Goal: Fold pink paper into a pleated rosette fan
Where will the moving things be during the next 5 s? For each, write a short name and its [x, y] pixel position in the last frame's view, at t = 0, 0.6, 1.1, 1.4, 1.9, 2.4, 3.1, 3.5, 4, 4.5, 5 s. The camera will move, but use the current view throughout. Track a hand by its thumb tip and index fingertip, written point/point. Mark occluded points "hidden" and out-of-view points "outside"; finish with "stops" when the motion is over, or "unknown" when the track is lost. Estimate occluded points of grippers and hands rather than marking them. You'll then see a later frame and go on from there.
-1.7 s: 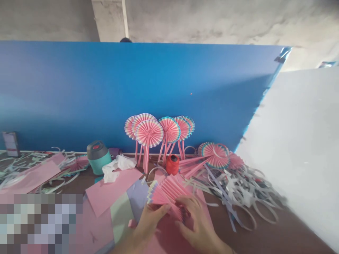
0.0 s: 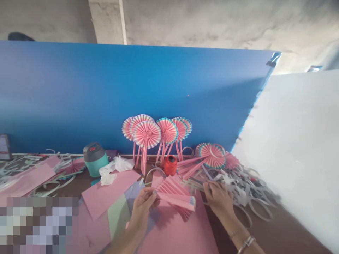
pleated pink paper fan piece: [176, 200] [177, 209] [182, 226] [180, 230] [179, 225] [179, 225] [181, 225] [178, 203] [172, 191] [164, 185] [164, 188]
thin white tape roll: [206, 185] [199, 174] [203, 183] [188, 190] [180, 196] [182, 193] [184, 193] [215, 182] [211, 173] [201, 194] [192, 199]
left hand: [157, 193]/[153, 192] [160, 195]/[160, 192] [165, 201]/[165, 189] [169, 205]/[172, 201] [170, 212]/[173, 197] [168, 210]/[173, 208] [170, 211]/[174, 205] [157, 193]/[152, 184] [153, 190]/[149, 184] [148, 189]/[143, 185] [150, 192]/[146, 187]
right hand: [205, 184]/[205, 187] [205, 188]/[202, 185] [202, 186]/[201, 187] [189, 204]/[190, 209] [181, 215]/[176, 213] [184, 209]/[179, 207] [187, 205]/[180, 205] [218, 178]/[217, 177] [222, 173]/[220, 172] [195, 173]/[192, 175] [174, 200]/[173, 208]

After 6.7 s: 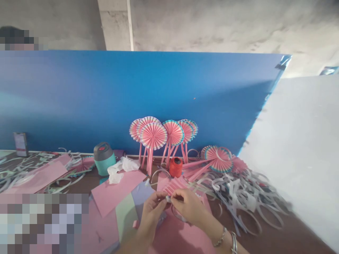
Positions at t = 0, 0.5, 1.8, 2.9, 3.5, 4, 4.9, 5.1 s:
pleated pink paper fan piece: [172, 190] [172, 191] [171, 187] [175, 184] [174, 189] [170, 198] [167, 185] [168, 185]
left hand: [169, 199]/[168, 196] [169, 199]/[168, 198] [159, 194]/[159, 194] [160, 194]/[158, 192] [163, 196]/[159, 187] [159, 211]/[162, 200] [151, 185]/[150, 178] [150, 183]/[147, 176]
right hand: [174, 199]/[174, 206] [175, 200]/[174, 207] [176, 197]/[175, 190] [191, 184]/[191, 186] [186, 186]/[189, 189] [180, 199]/[181, 198] [181, 186]/[185, 191] [185, 185]/[183, 188]

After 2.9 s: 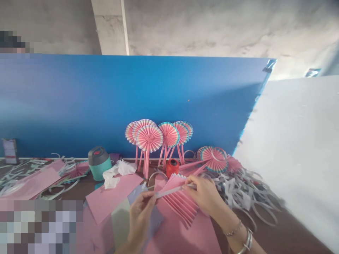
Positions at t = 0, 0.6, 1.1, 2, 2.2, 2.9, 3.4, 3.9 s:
pleated pink paper fan piece: [171, 186] [169, 191] [166, 200] [163, 188] [164, 187] [166, 186] [166, 186] [169, 203]
left hand: [155, 197]/[154, 195] [158, 199]/[155, 190] [155, 214]/[158, 203] [147, 188]/[146, 181] [146, 186]/[143, 179] [147, 187]/[144, 180] [149, 189]/[148, 181] [159, 206]/[161, 197]
right hand: [186, 186]/[187, 188] [182, 188]/[185, 191] [176, 201]/[177, 200] [177, 188]/[181, 193] [181, 187]/[179, 190] [189, 185]/[189, 187] [186, 183]/[190, 186] [178, 193]/[182, 193]

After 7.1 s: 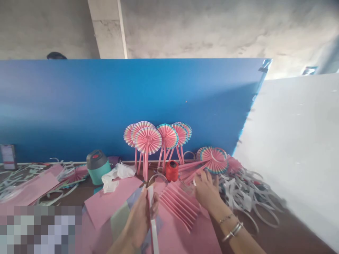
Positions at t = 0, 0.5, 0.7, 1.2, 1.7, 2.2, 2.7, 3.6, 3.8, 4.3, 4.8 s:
pleated pink paper fan piece: [153, 222] [156, 199] [160, 196] [165, 209] [173, 211] [176, 202] [172, 204] [169, 205] [169, 204] [169, 203] [168, 197]
thin white tape roll: [200, 185] [197, 193] stops
left hand: [151, 189]/[155, 189] [148, 190]/[145, 186] [149, 191]/[146, 190] [165, 211]/[166, 200] [165, 217]/[164, 229] [165, 207]/[162, 211] [167, 207]/[166, 207] [167, 207]/[165, 211] [167, 206]/[165, 209] [166, 205]/[165, 208] [165, 201]/[164, 208]
right hand: [192, 181]/[191, 174] [164, 216]/[164, 219] [172, 202]/[173, 208] [178, 206]/[174, 211] [185, 206]/[186, 214] [192, 198]/[192, 205] [173, 206]/[172, 209] [176, 204]/[174, 208] [175, 203]/[173, 206] [175, 202]/[173, 206] [170, 201]/[168, 207]

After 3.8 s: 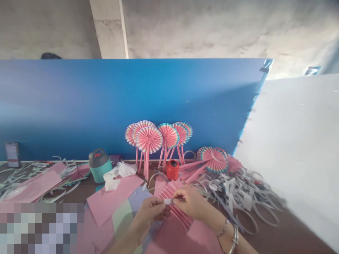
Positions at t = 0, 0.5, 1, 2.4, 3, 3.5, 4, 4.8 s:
pleated pink paper fan piece: [169, 202] [169, 201] [168, 195] [171, 190] [172, 191] [172, 191] [171, 191] [169, 182]
left hand: [167, 204]/[165, 207] [167, 203]/[165, 206] [166, 199]/[165, 206] [165, 205]/[166, 211] [165, 206]/[165, 213] [164, 205]/[165, 215] [166, 204]/[167, 212] [161, 205]/[163, 203]
right hand: [176, 201]/[174, 204] [175, 200]/[174, 204] [170, 199]/[169, 205] [174, 206]/[169, 212] [173, 207]/[169, 211] [170, 204]/[169, 212] [172, 203]/[172, 210] [169, 201]/[165, 205]

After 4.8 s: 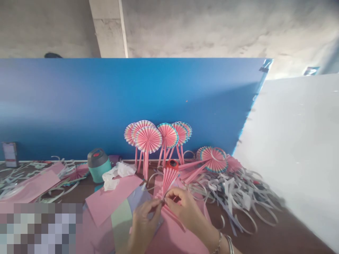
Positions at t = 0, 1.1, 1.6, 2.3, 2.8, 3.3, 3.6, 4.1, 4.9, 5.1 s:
pleated pink paper fan piece: [168, 182] [172, 182] [171, 182] [169, 181] [174, 198] [162, 227] [163, 227] [158, 222] [170, 188] [175, 184]
left hand: [160, 205]/[163, 203] [158, 207]/[162, 206] [157, 207]/[162, 206] [154, 192]/[155, 195] [153, 192]/[154, 188] [164, 200]/[160, 209] [166, 202]/[160, 211] [166, 199]/[161, 204] [171, 196]/[169, 204] [176, 181]/[176, 193]
right hand: [168, 201]/[165, 205] [161, 203]/[166, 210] [166, 204]/[166, 209] [176, 179]/[176, 182] [180, 181]/[182, 181] [165, 206]/[165, 203] [165, 202]/[168, 207] [169, 194]/[170, 199] [181, 176]/[180, 183] [179, 179]/[179, 186]

